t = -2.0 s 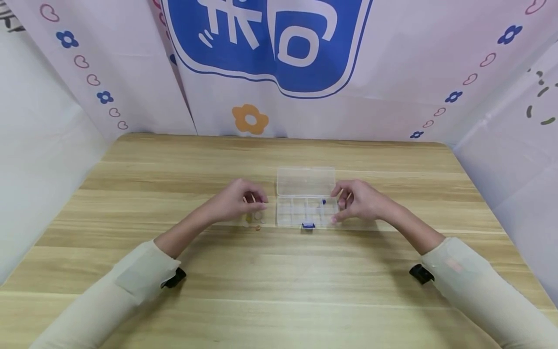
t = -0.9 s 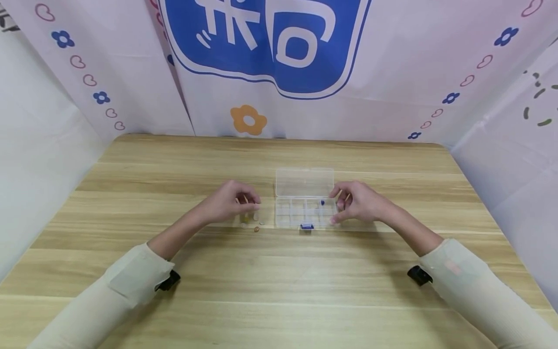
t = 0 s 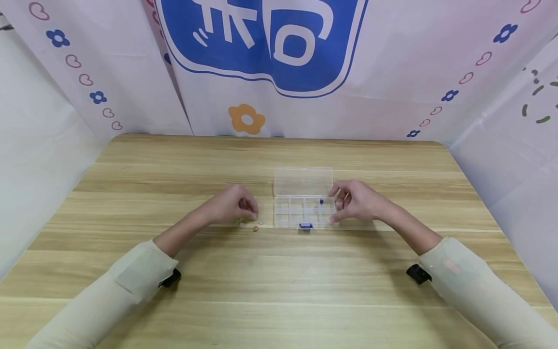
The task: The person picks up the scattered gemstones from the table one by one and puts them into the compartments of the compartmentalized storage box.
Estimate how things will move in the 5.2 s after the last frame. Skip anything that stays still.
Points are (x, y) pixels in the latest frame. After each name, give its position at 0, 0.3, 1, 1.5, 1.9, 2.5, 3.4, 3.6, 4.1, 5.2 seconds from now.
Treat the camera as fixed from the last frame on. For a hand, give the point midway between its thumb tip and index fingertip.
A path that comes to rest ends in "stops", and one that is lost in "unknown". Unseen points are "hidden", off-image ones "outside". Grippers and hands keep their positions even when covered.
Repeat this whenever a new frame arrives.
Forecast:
small white gemstone: (256, 217) (257, 216) (260, 212) (265, 205) (270, 202) (282, 201) (296, 200) (297, 201) (304, 204) (311, 209)
left hand: (249, 217) (250, 214) (253, 209) (257, 206) (263, 203) (273, 201) (287, 201) (288, 201) (296, 205) (303, 209)

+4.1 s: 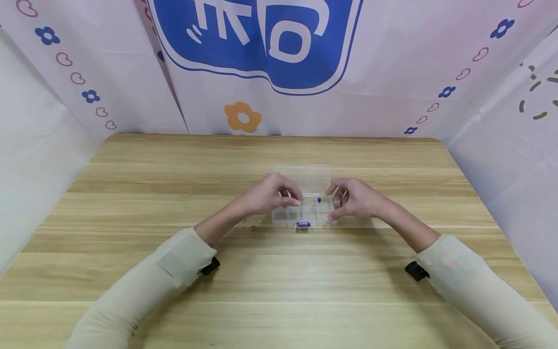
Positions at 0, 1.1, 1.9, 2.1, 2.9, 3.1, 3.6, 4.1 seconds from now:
small white gemstone: (301, 203) (308, 208) (308, 213) hidden hidden hidden hidden hidden
left hand: (293, 204) (300, 208) (302, 209) (298, 208) (268, 206) (261, 205) (246, 208) (238, 214)

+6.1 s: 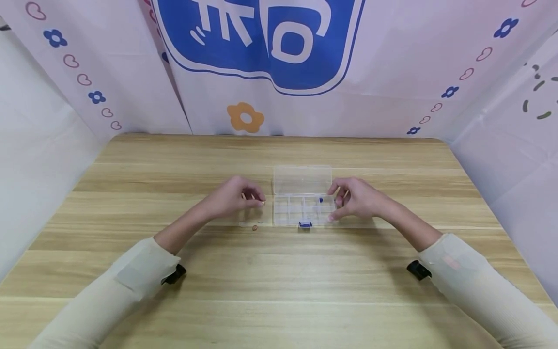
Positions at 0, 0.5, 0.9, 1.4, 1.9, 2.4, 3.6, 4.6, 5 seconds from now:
yellow gemstone: (263, 203) (276, 200) (287, 200) (291, 197) (294, 196) (296, 196) (299, 197) (300, 203) (300, 203)
left hand: (255, 204) (268, 202) (278, 200) (282, 198) (285, 198) (287, 197) (289, 199) (288, 198) (272, 203)

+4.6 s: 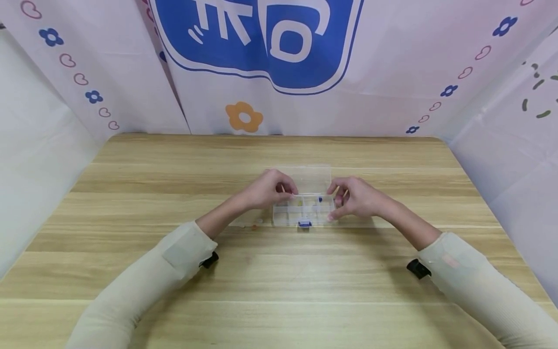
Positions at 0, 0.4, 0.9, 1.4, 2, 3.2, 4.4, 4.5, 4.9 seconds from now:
pale translucent gemstone: (241, 224) (241, 224) (241, 224) (243, 226) (244, 227) (259, 205) (278, 202) (281, 202) (286, 203)
left hand: (287, 197) (271, 203) (248, 211) (239, 227) (238, 226) (250, 205) (270, 202) (272, 202) (277, 203)

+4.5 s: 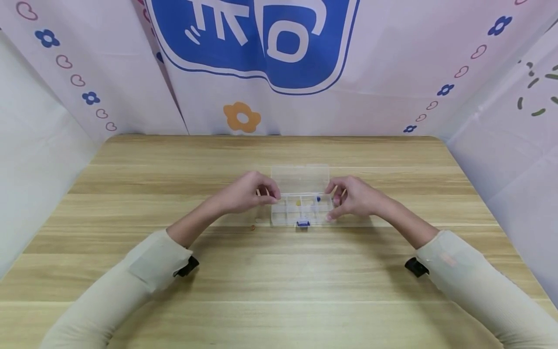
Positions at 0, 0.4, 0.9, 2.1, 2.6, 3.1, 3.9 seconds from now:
pale translucent gemstone: (279, 202) (284, 203) (289, 203) (292, 207) hidden hidden hidden
left hand: (270, 202) (275, 203) (280, 204) (285, 208) (285, 208) (276, 207) (250, 223)

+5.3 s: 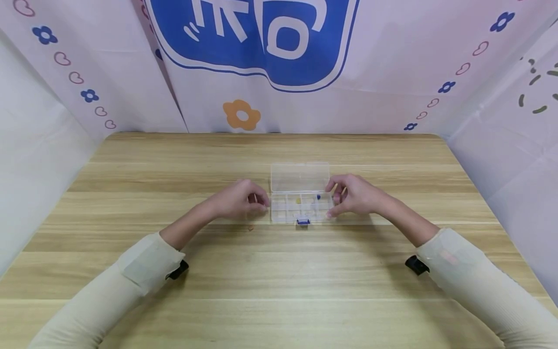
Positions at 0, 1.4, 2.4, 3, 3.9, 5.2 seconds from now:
pale green gemstone: (268, 208) (270, 198) (277, 195) (280, 194) (277, 201) (277, 201)
left hand: (260, 210) (262, 200) (268, 196) (272, 196) (272, 194) (254, 208)

